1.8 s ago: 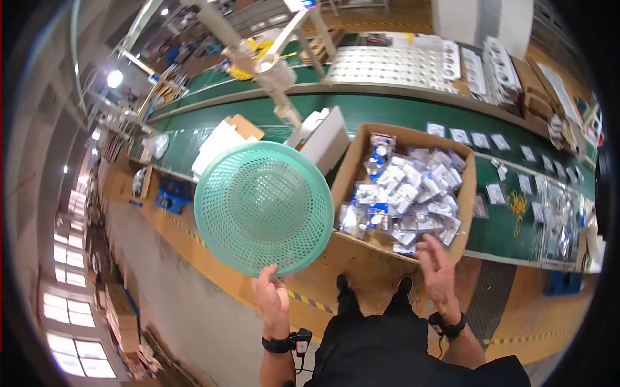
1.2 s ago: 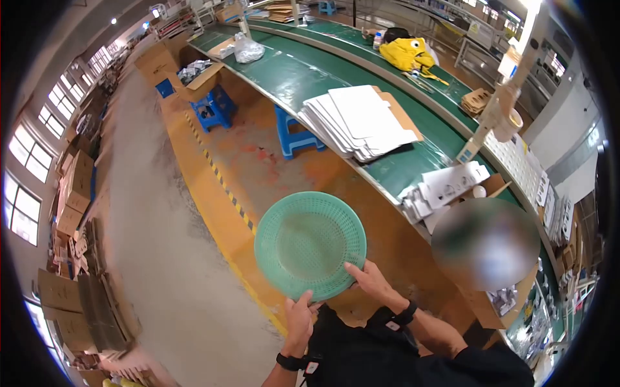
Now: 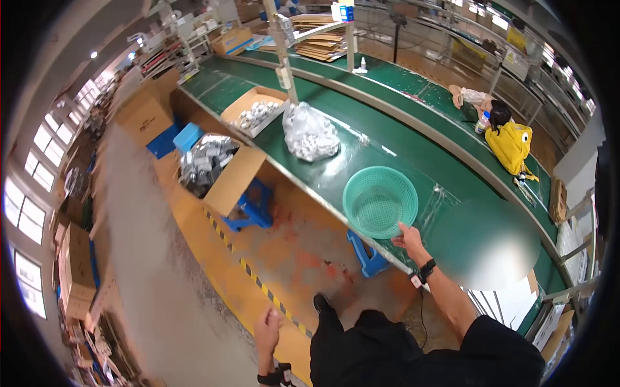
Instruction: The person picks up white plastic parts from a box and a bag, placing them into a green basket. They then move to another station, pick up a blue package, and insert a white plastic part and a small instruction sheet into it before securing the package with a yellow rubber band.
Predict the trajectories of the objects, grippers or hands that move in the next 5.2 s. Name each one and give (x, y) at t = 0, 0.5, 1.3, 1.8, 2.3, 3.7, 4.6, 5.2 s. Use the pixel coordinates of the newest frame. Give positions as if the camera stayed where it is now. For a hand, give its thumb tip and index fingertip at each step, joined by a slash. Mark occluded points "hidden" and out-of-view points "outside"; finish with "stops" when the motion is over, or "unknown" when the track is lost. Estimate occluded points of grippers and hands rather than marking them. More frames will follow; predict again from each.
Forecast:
green plastic basket: (380, 202) (378, 195) (378, 195) (378, 195) (378, 195) (312, 141) (316, 142) (317, 143)
clear bag of white parts: (310, 134) (310, 134) (307, 121) (309, 122) (310, 133) (302, 126) (301, 113) (301, 113)
left hand: (276, 313)/(272, 307) (289, 133)/(294, 128) (296, 118)/(300, 108) (301, 117)/(304, 109) (302, 117)/(305, 108) (292, 118)/(291, 119) (287, 118)/(291, 114) (287, 118)/(289, 116)
right hand: (400, 224)/(397, 230) (354, 136)/(361, 125) (316, 107)/(318, 106) (320, 112)/(323, 111) (380, 221)/(391, 229) (326, 145)/(331, 148) (329, 147)/(332, 152) (329, 149)/(333, 153)

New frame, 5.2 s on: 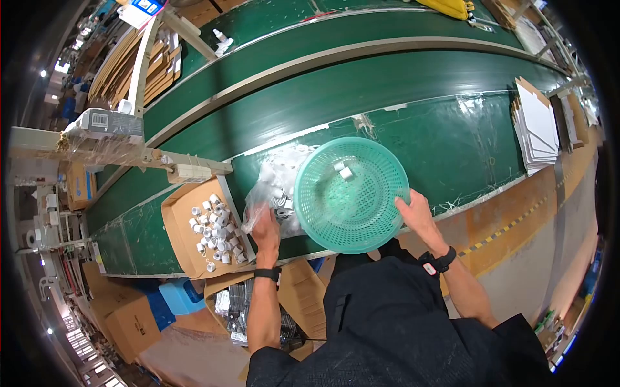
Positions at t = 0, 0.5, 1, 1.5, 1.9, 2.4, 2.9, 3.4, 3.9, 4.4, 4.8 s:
green plastic basket: (351, 195) (349, 197) (350, 197) (350, 196) (355, 195) (360, 188) (362, 188) stops
small white plastic part: hidden hidden hidden (285, 221) (371, 217) stops
left hand: (271, 210)/(267, 204) (278, 207)/(277, 204) (284, 208)/(281, 200) (282, 225)/(282, 213) (289, 223)/(283, 226) (297, 230)/(289, 224) (282, 212)/(280, 203) (270, 191)/(265, 179) (266, 174)/(263, 181) (267, 185)/(263, 179) (291, 224)/(280, 215)
right hand: (398, 198)/(395, 193) (397, 201)/(395, 193) (397, 200)/(395, 194) (397, 199)/(395, 192) (402, 197)/(399, 192) (406, 192)/(404, 187) (408, 191)/(405, 187) (406, 193)/(405, 189) stops

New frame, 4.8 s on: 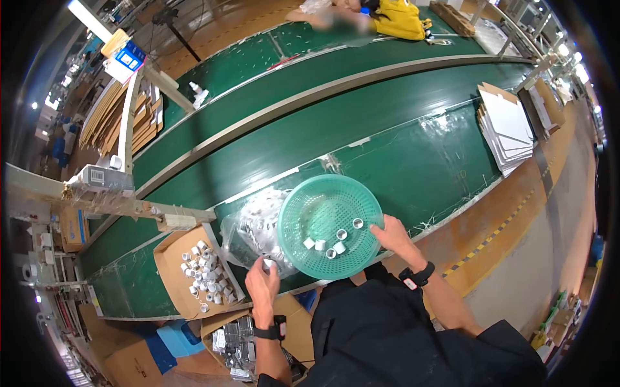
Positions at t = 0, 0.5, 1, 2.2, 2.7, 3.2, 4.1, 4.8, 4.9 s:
green plastic basket: (329, 227) (331, 232) (293, 247) (165, 267) (170, 267) (386, 336) hidden hidden hidden
clear bag of white parts: (259, 229) (259, 229) (259, 229) (266, 228) (291, 234) stops
small white plastic part: (267, 264) (278, 233) (278, 233) hidden hidden hidden hidden hidden hidden
left hand: (269, 262)/(259, 256) (281, 255)/(265, 247) (272, 287)/(265, 274) (189, 296)/(176, 291) (207, 290)/(198, 288) (491, 259)/(491, 242) (562, 177)/(561, 173) (571, 135)/(570, 131) (573, 130)/(572, 127)
right hand: (372, 226)/(374, 223) (379, 226)/(375, 224) (353, 230)/(349, 232) (293, 259)/(290, 252) (332, 276)/(323, 256) (520, 248)/(512, 246) (519, 272)/(516, 274) (572, 161)/(570, 162) (572, 145)/(570, 145)

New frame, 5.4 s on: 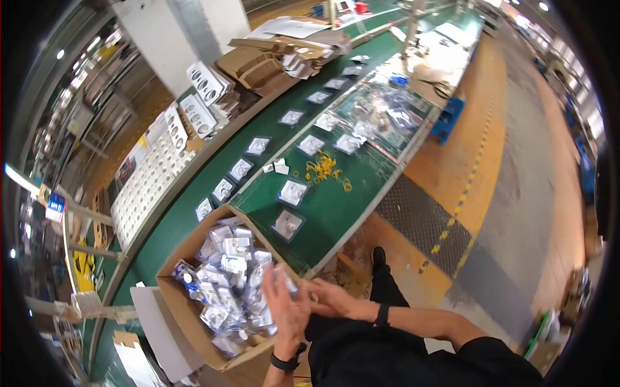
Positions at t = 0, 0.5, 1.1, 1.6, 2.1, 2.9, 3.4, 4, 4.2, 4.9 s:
blue blister package: (288, 224) (288, 224) (277, 218) (327, 230) (406, 183) (365, 180) (337, 225) (297, 214) (309, 212) (319, 192)
small folded instruction sheet: (280, 163) (280, 163) (280, 163) (280, 163) (280, 163) (280, 163) (279, 163) (287, 167) (305, 154) (305, 143)
left hand: (304, 287)/(283, 271) (284, 290)/(264, 277) (295, 251)/(289, 246) (322, 232)/(324, 226) (413, 188)/(398, 188) (374, 182)/(365, 187) (347, 225)/(340, 231) (315, 233)/(298, 216) (331, 231)/(307, 212) (346, 186)/(320, 191)
right hand: (307, 305)/(302, 284) (320, 247)/(310, 229) (297, 225)/(288, 220) (342, 184)/(325, 186) (398, 172)/(389, 174) (352, 117)/(349, 119) (286, 171)/(292, 166) (297, 167)/(282, 161) (308, 148)/(297, 143) (304, 142)/(304, 146)

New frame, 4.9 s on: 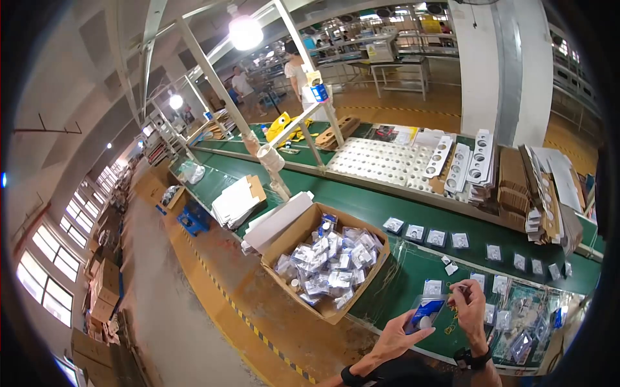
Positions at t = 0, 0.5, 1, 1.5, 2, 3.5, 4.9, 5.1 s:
blue blister package: (424, 314) (416, 309) (426, 313) (425, 325) (431, 330) (401, 322) (393, 305) (399, 309)
small folded instruction sheet: (459, 288) (439, 296) (467, 292) (441, 320) (442, 331) (403, 326) (393, 310) (400, 315)
left hand: (432, 330)/(427, 314) (425, 322)/(420, 313) (427, 326)/(427, 314) (424, 337)/(425, 326) (427, 340)/(430, 330) (403, 330)/(399, 325) (393, 312)/(391, 306) (400, 317)/(398, 313)
right hand: (458, 288)/(456, 289) (439, 297)/(441, 293) (464, 296)/(464, 287) (448, 321)/(448, 315) (445, 331)/(446, 324) (456, 323)/(458, 323) (541, 186)/(538, 191) (534, 179)/(531, 188)

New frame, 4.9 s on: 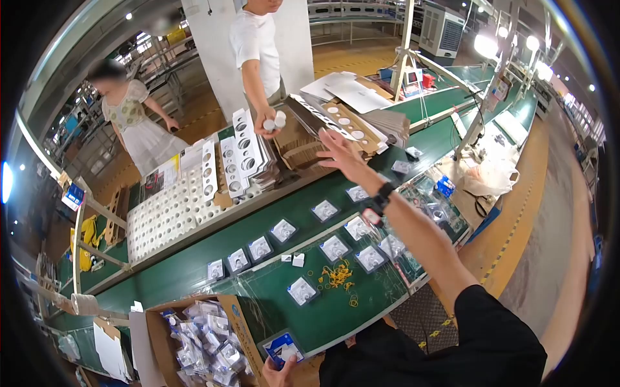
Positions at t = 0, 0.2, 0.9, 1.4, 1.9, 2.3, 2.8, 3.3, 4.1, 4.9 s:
blue blister package: (283, 350) (292, 347) (339, 330) (328, 334) (403, 281) (509, 231) (530, 203) (530, 168) (544, 167) (555, 270)
small folded instruction sheet: (288, 353) (298, 350) hidden hidden hidden (511, 235) (532, 206) (532, 170) (545, 168) (555, 269)
handful of white round parts: (275, 121) (275, 121) (355, 143) (380, 150) (490, 225) (529, 235) (541, 182) (523, 138) (511, 131) hidden
left hand: (290, 356)/(283, 351) (300, 353)/(295, 349) (350, 328)/(337, 323) (340, 328)/(329, 322) (410, 286)/(400, 283) (515, 235)/(507, 232) (535, 207)/(529, 204) (535, 170)/(529, 170) (547, 167)/(542, 169) (557, 266)/(553, 275)
right hand: (328, 132)/(328, 133) (315, 127)/(318, 134) (337, 137)/(333, 142) (366, 144)/(363, 145) (484, 231)/(480, 224) (527, 228)/(527, 229) (538, 177)/(537, 179) (523, 137)/(522, 139) (519, 131)/(518, 132) (548, 255)/(543, 260)

